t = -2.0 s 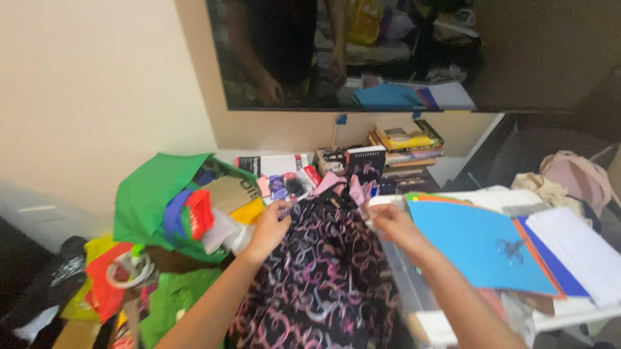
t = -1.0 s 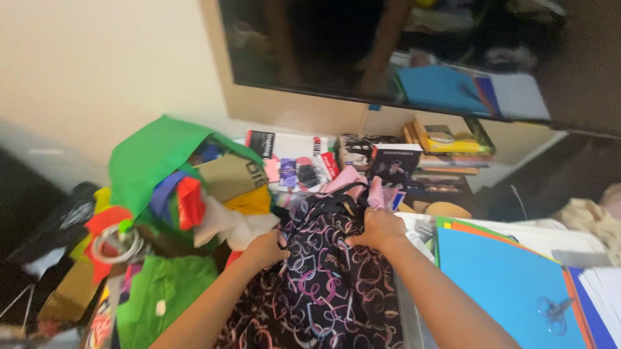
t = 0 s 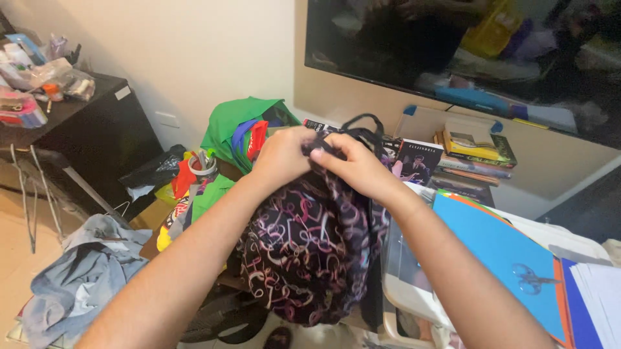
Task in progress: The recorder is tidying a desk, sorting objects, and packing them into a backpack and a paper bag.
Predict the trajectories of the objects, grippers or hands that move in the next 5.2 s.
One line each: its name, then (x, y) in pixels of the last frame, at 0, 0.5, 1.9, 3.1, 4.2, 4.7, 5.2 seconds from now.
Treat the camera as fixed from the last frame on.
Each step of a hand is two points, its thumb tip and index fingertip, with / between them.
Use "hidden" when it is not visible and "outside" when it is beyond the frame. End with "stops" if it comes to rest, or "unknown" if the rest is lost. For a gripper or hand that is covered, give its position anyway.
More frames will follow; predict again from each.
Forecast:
black backpack with pink heart pattern: (310, 238) (296, 234) (289, 237) (320, 252) (322, 249) (319, 243) (317, 244)
left hand: (313, 157)/(311, 148) (285, 164)/(285, 151) (266, 161)/(270, 141) (288, 227)/(287, 208) (282, 193)/(281, 208) (284, 181)/(284, 175) (300, 188)/(295, 181)
right hand: (315, 157)/(319, 161) (361, 224)/(358, 226) (357, 262)/(360, 247) (343, 214)/(337, 189) (293, 182)/(292, 176) (292, 177)/(299, 174) (295, 171)/(310, 174)

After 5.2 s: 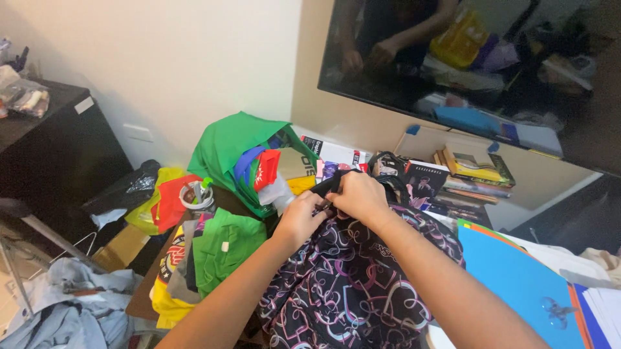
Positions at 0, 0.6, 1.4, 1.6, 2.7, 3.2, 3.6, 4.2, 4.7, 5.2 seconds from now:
black backpack with pink heart pattern: (354, 276) (347, 268) (348, 272) (344, 273) (345, 285) (322, 277) (291, 260) (259, 322) outside outside
left hand: (330, 214)/(323, 206) (311, 208)/(305, 204) (389, 184)/(378, 174) (386, 193)/(376, 182) (398, 220)/(375, 201) (376, 205)/(348, 193) (334, 189)/(317, 172) (305, 253)/(294, 223) outside outside
right hand: (328, 197)/(343, 200) (387, 169)/(406, 171) (401, 168)/(404, 181) (403, 179)/(409, 197) (425, 207)/(431, 227) (410, 222)/(408, 231) (375, 225)/(383, 236) (287, 198)/(270, 199) (399, 330)/(401, 282) outside

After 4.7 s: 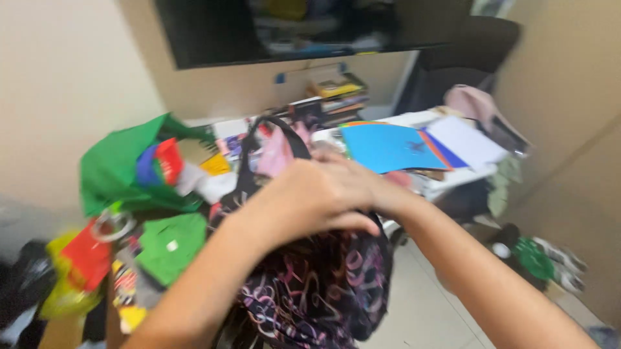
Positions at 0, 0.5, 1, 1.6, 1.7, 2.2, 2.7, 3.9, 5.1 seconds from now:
black backpack with pink heart pattern: (310, 271) (472, 308) outside outside outside outside outside outside outside
left hand: (370, 231)/(359, 198) (604, 312)/(570, 265) outside outside outside unknown
right hand: (326, 185)/(314, 159) (493, 196)/(480, 199) outside outside outside unknown

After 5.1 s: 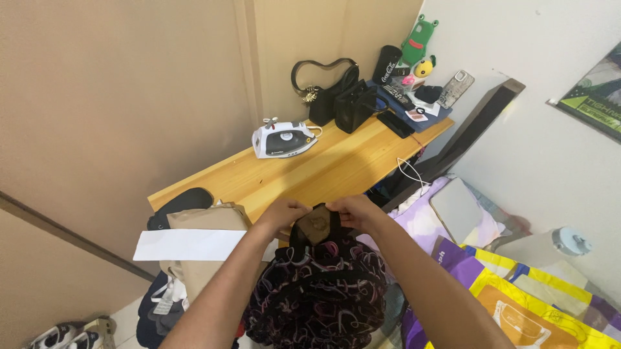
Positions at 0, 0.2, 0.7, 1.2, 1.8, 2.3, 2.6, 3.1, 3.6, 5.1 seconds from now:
black backpack with pink heart pattern: (318, 296) (318, 294) (321, 289) (289, 244) stops
brown paper bag with white paper strip: (209, 254) (209, 254) (209, 254) (209, 254) (209, 254) (209, 254) (151, 202) (182, 206) (184, 200) (105, 124)
left hand: (309, 208)/(309, 213) (311, 206)/(305, 211) (306, 202)/(307, 205) (289, 207)/(296, 199) (180, 212)/(186, 209) (143, 235)/(146, 239) (160, 226)/(155, 237) (183, 205)/(181, 231) (184, 200)/(187, 222) (57, 93)/(123, 104)
right hand: (327, 204)/(330, 206) (329, 201)/(333, 203) (331, 197)/(334, 198) (320, 191)/(318, 189) (325, 131)/(317, 131) (211, 135)/(206, 138) (215, 161)/(218, 163) (212, 184)/(237, 189) (211, 183)/(232, 190) (259, 156)/(265, 161)

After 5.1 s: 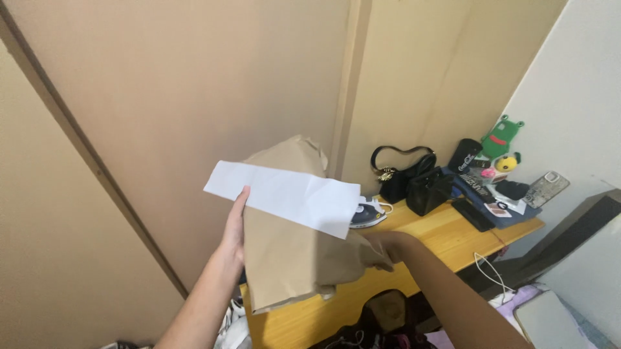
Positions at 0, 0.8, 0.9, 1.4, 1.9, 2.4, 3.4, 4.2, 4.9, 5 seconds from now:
brown paper bag with white paper strip: (296, 225) (330, 182) (334, 180) (337, 199) (340, 196) (358, 190) (403, 212) (394, 222) (335, 210) (336, 213)
left hand: (245, 187)/(271, 193) (228, 183)/(245, 189) (231, 180)/(248, 188) (258, 167)/(260, 177) (252, 152)/(267, 159) (246, 159)/(256, 166) (285, 158)/(287, 167) (284, 170)/(287, 181) (227, 197)/(229, 211) (225, 199)/(227, 214)
right hand: (353, 242)/(352, 245) (425, 157)/(432, 159) (433, 157)/(441, 161) (418, 183)/(413, 183) (415, 172)/(402, 188) (455, 163)/(433, 166) (453, 170)/(432, 176) (433, 174)/(420, 178) (432, 170)/(428, 174) (438, 170)/(436, 174)

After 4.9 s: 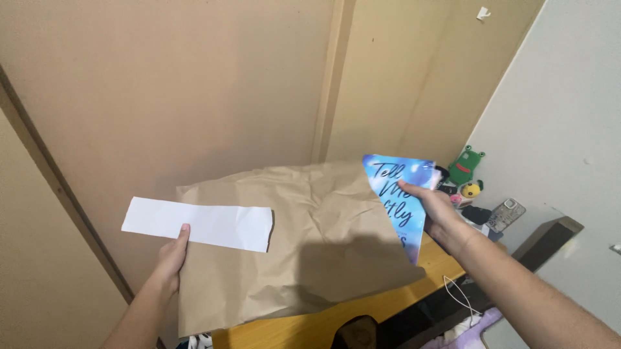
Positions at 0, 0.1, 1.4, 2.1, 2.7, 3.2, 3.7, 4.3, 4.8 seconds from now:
brown paper bag with white paper strip: (296, 242) (296, 245) (284, 311) (295, 287) (358, 231) (410, 226) (397, 232) (379, 251) (372, 258)
paperback books with blue Tell Me Softly cover: (400, 202) (403, 203) (434, 230) (442, 239) (499, 248) (480, 269) (436, 292) (427, 296) (433, 299)
left hand: (187, 226)/(191, 241) (186, 228)/(189, 243) (221, 296)/(206, 294) (257, 238)/(240, 231) (319, 205)/(310, 193) (382, 224)/(368, 219) (374, 249)/(364, 245) (356, 251)/(341, 242) (346, 247)/(336, 240)
right hand: (399, 186)/(396, 189) (405, 185)/(403, 188) (447, 207)/(463, 201) (458, 214)/(476, 208) (518, 228)/(517, 222) (496, 255)/(494, 257) (448, 280)/(452, 287) (433, 283)/(434, 286) (448, 268)/(449, 267)

